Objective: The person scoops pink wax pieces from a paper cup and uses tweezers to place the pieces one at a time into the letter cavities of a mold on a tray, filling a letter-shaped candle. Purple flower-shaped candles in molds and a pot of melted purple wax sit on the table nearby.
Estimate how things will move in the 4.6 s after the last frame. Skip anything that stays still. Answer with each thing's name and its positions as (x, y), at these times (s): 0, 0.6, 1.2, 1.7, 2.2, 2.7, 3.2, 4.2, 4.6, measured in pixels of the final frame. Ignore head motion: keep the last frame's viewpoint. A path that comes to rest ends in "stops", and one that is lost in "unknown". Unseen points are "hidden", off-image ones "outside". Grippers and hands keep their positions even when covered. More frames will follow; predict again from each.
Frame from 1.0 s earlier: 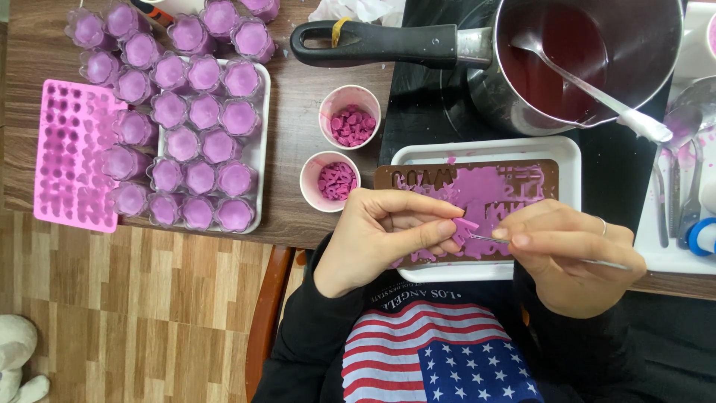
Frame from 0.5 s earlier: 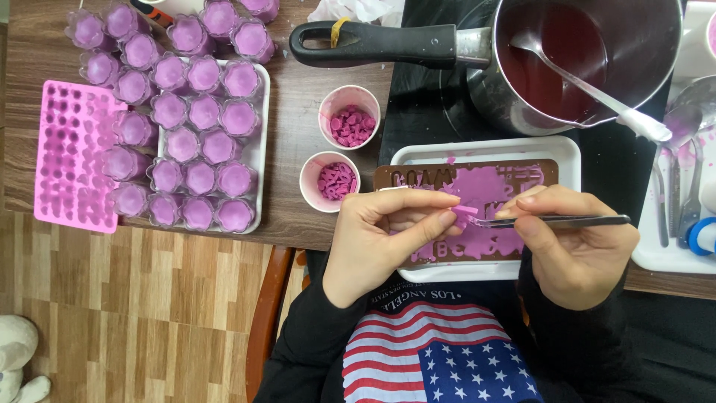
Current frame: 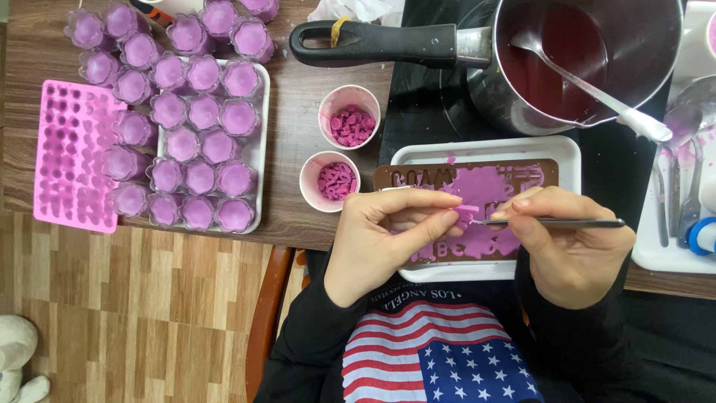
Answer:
metal tweezers: (550, 223) (553, 232) (553, 209) (557, 233) (555, 218) (551, 225) (554, 210) (544, 206) (545, 211)

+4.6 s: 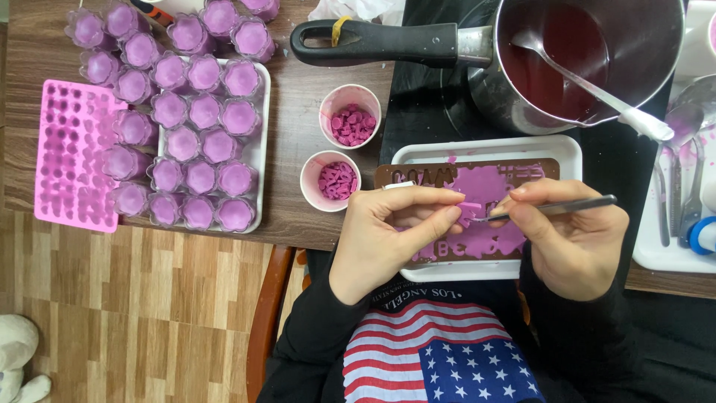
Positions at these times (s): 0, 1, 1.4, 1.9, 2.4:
small pink wax letter: (470, 212) (468, 214) (466, 215) (460, 210) (464, 226)

